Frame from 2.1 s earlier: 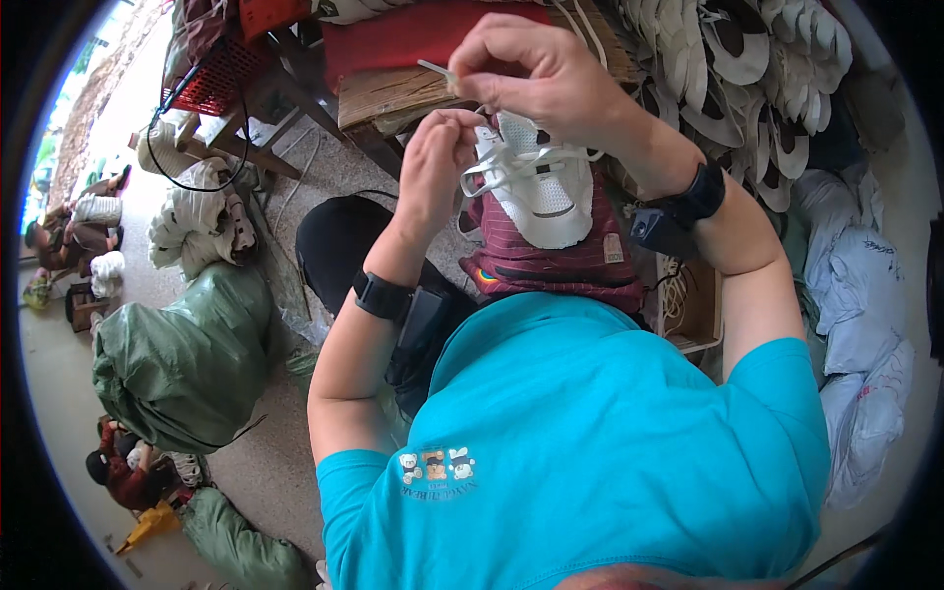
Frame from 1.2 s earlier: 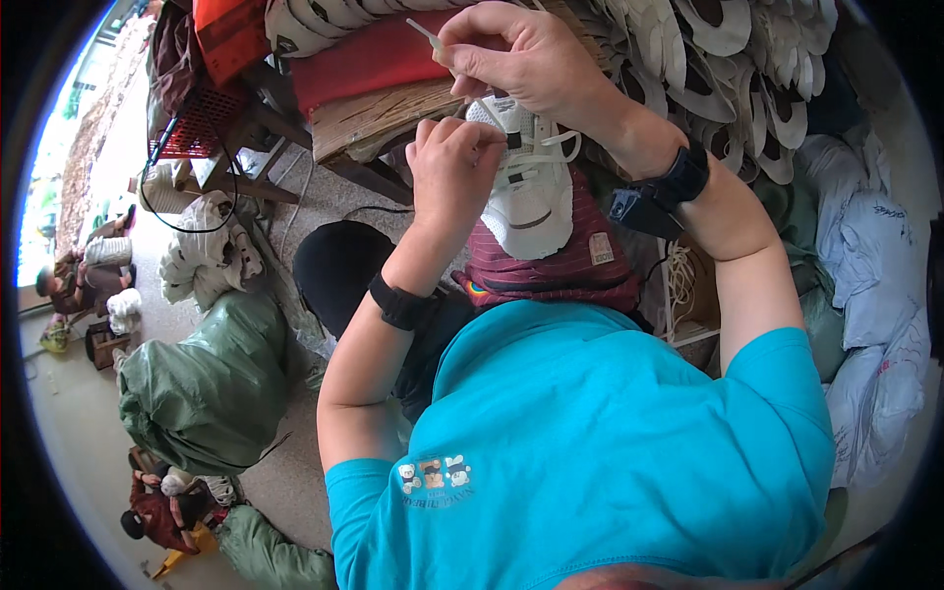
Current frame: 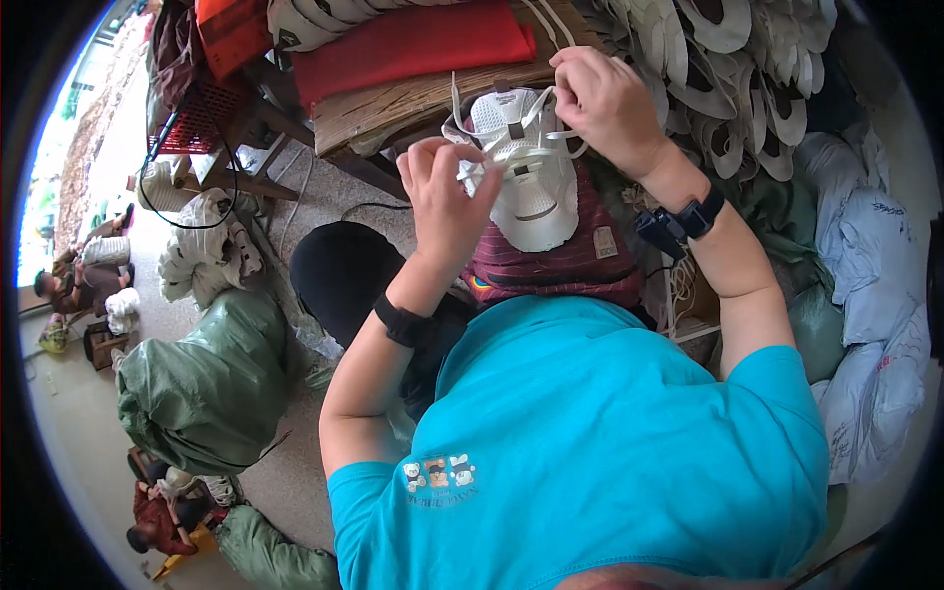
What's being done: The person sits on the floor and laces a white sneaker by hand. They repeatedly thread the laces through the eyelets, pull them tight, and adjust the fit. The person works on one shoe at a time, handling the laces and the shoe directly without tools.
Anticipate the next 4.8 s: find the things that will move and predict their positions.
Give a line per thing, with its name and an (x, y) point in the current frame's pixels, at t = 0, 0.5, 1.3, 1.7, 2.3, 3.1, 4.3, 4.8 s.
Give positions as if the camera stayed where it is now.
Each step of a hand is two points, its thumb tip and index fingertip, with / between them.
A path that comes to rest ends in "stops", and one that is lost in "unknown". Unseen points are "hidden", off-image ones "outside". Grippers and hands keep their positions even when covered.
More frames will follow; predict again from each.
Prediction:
left hand: (492, 166)/(477, 156) (485, 175)/(478, 182) (474, 142)/(463, 130) (423, 126)/(414, 122) (373, 147)/(357, 132) (496, 143)/(482, 140) (433, 170)/(438, 182) (357, 194)/(357, 203)
right hand: (557, 91)/(561, 87) (603, 58)/(602, 61) (552, 162)/(562, 148) (577, 147)/(583, 141) (540, 130)/(537, 118) (541, 134)/(544, 134) (599, 123)/(594, 128) (641, 99)/(633, 93)

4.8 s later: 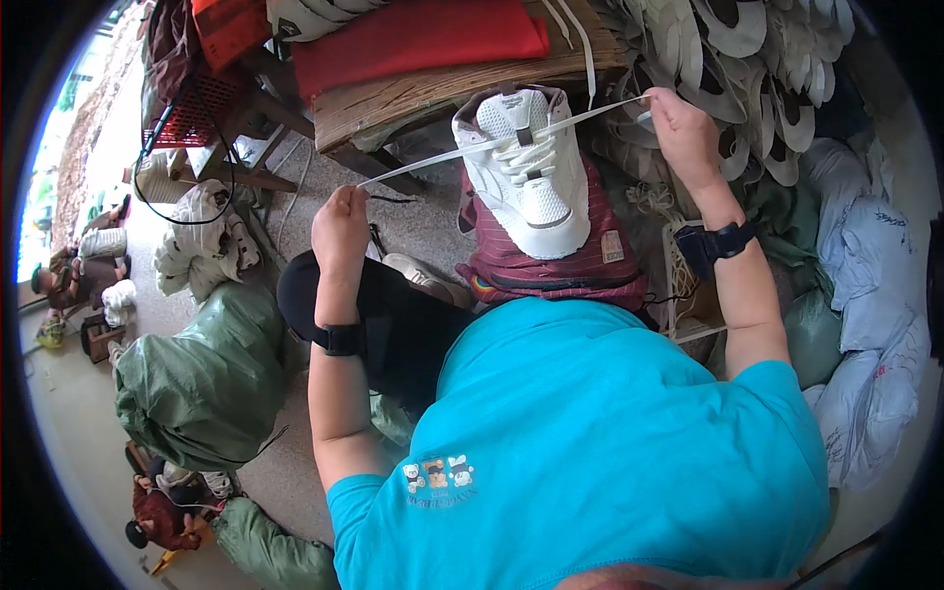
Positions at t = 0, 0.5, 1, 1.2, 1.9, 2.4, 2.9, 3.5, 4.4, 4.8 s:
left hand: (359, 190)/(358, 198) (299, 206)/(301, 194) (397, 149)/(403, 134) (448, 141)/(464, 139) (482, 157)/(473, 156) (479, 149)/(474, 139) (478, 106)/(485, 126) (512, 122)/(519, 115) (397, 132)/(421, 132) (457, 147)/(463, 157)
right hand: (655, 102)/(647, 95) (742, 124)/(737, 114) (598, 110)/(590, 108) (569, 121)/(570, 127) (561, 130)/(548, 106) (564, 125)/(569, 114) (529, 98)/(532, 108) (498, 87)/(491, 106) (577, 105)/(580, 107) (570, 111)/(573, 101)

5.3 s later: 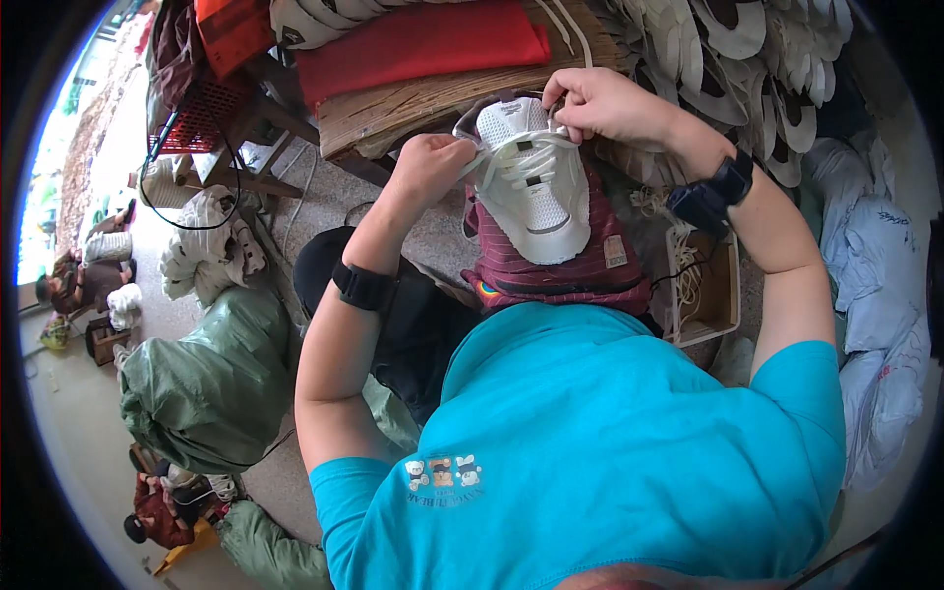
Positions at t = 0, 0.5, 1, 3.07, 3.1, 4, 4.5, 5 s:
white sneaker upper: (533, 181) (533, 182) (534, 183) (563, 264) stops
white sneaker upper: hidden hidden hidden (490, 142) (499, 148) (538, 167) (504, 175) (511, 174)
left hand: (470, 149)/(471, 169) (471, 154)/(469, 136) (487, 114)/(483, 124) (310, 92)/(347, 70) (326, 101)/(357, 82) (505, 124)/(470, 94) (462, 131)/(436, 102) (470, 125)/(444, 95)
right hand: (560, 116)/(550, 108) (562, 123)/(557, 117) (496, 80)/(501, 90) (552, 92)/(521, 94) (551, 86)/(520, 91) (536, 88)/(526, 77) (638, 130)/(625, 133) (682, 234)/(686, 237)

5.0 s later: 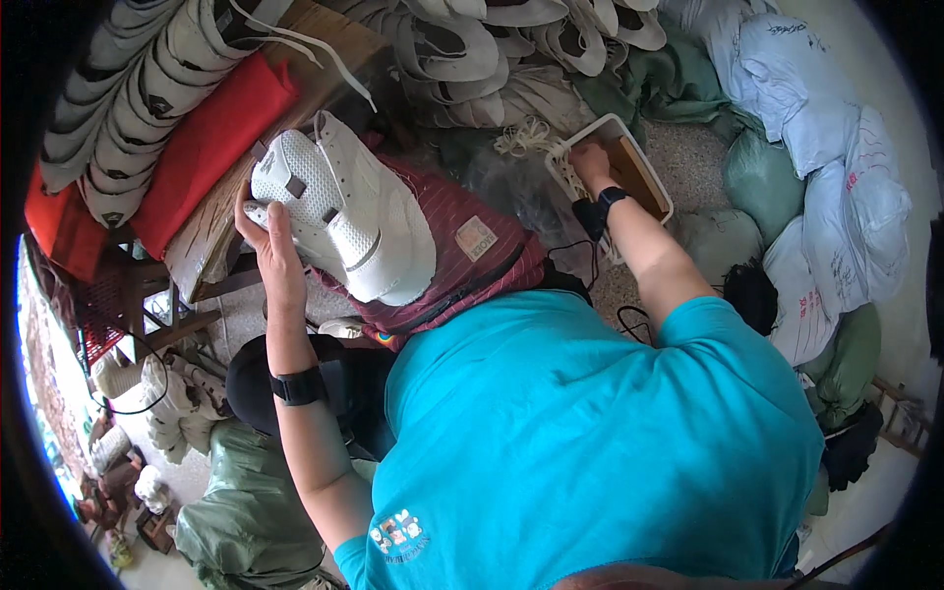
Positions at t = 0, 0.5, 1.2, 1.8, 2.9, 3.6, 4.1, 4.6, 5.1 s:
white sneaker upper: (339, 214) (333, 217) (315, 227) (315, 227) (327, 213) (331, 216) (336, 223) (338, 214) (338, 214)
white shoelace: hidden (577, 149) (393, 187) (360, 241) (340, 208) (347, 209) (269, 253) (310, 259) (373, 172)
left hand: (269, 203)/(242, 186) (266, 208)/(245, 190) (341, 278)/(360, 276) (367, 254)/(368, 245) (357, 229)/(333, 215) (351, 229)/(329, 221) (206, 320)/(205, 320) (205, 450)/(205, 444) (283, 246)/(311, 242)
right hand: (571, 151)/(577, 151) (581, 120)/(582, 129) (453, 105)/(457, 127) (369, 240)/(355, 233) (353, 205)/(351, 192) (350, 208)/(349, 200) (354, 199)/(353, 187) (445, 139)/(446, 135) (534, 62)/(515, 52)

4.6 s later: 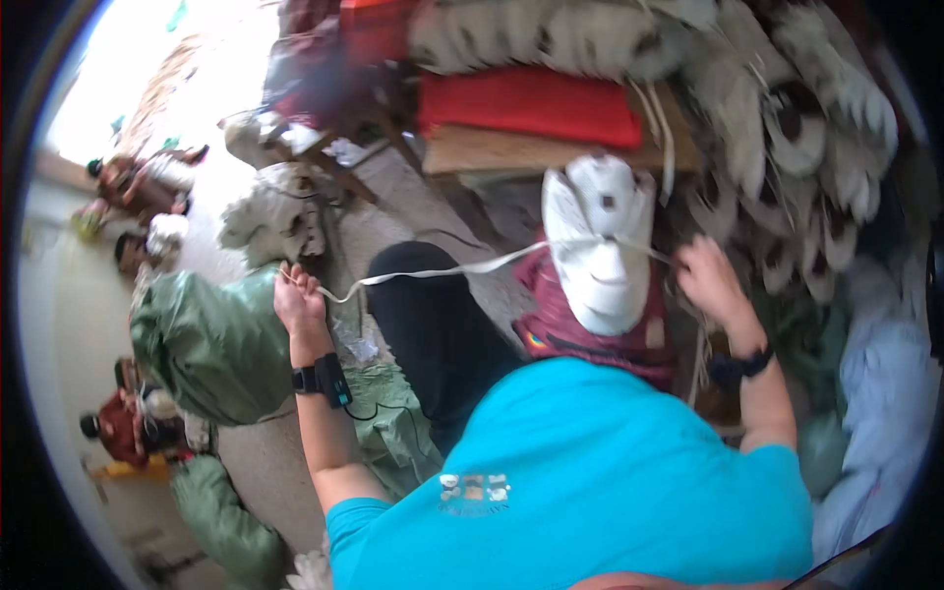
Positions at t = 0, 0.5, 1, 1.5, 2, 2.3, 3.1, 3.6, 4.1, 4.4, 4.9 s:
white shoelace: (543, 246) (622, 236) (626, 245) (621, 245) (615, 243) (617, 246) (586, 242) (623, 238) (624, 243) (623, 238) (615, 215)
left hand: (280, 267)/(286, 264) (551, 222)/(566, 239) (581, 246)/(583, 271) (576, 243)/(573, 267) (581, 245)/(566, 264) (569, 249)/(590, 212) (583, 227)/(571, 224) (615, 163)/(607, 167) (604, 191)/(602, 193) (606, 197)/(601, 193) (608, 207)/(599, 183)
right hand: (681, 259)/(682, 257) (750, 253)/(745, 237) (763, 306)/(757, 311) (672, 227)/(660, 233) (641, 237)/(637, 243) (633, 245)/(635, 263) (626, 242)/(636, 244) (642, 243)/(636, 210) (629, 226)/(633, 216) (634, 189)/(630, 196) (618, 213)/(613, 205)

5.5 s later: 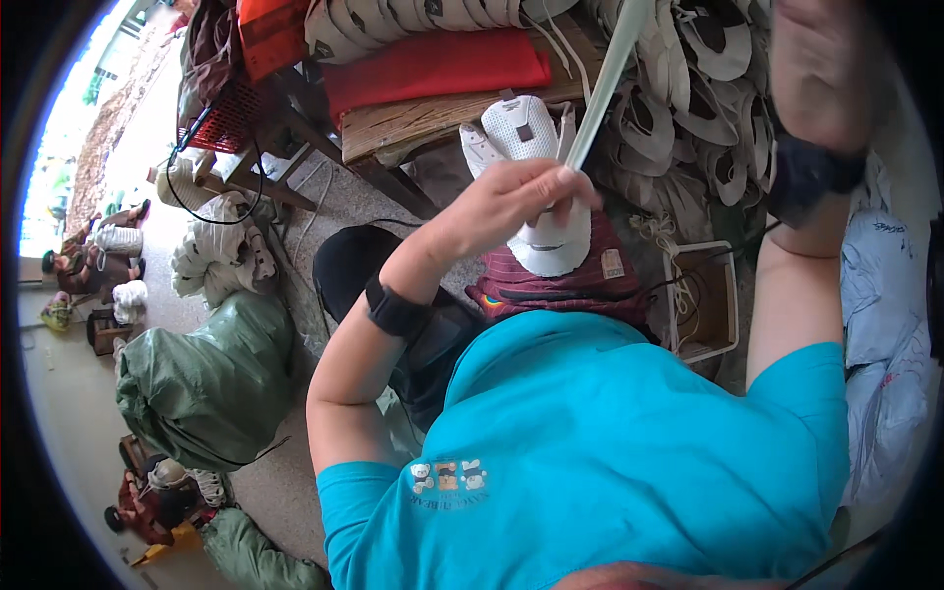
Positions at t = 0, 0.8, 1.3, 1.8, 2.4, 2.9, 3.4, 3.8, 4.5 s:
white sneaker upper: (528, 150) (517, 191) (525, 180) stops
white shoelace: (593, 118) (500, 155) (521, 164) (521, 171) (524, 168) (521, 167) (520, 159) (518, 140) (521, 169)
left hand: (571, 175)/(588, 199) (437, 38)/(495, 69) (405, 30)/(461, 56) (422, 39)/(472, 60) (432, 42)/(482, 66) (417, 37)/(463, 59) outside/(450, 27) outside (235, 204)/(238, 217)
right hand: outside (521, 179)/(521, 172) (572, 173)/(565, 159) (562, 181)/(560, 170) (571, 180)/(568, 170) (560, 174)/(570, 175) (556, 214)/(556, 197) (566, 163)/(562, 158) (661, 84)/(644, 76)

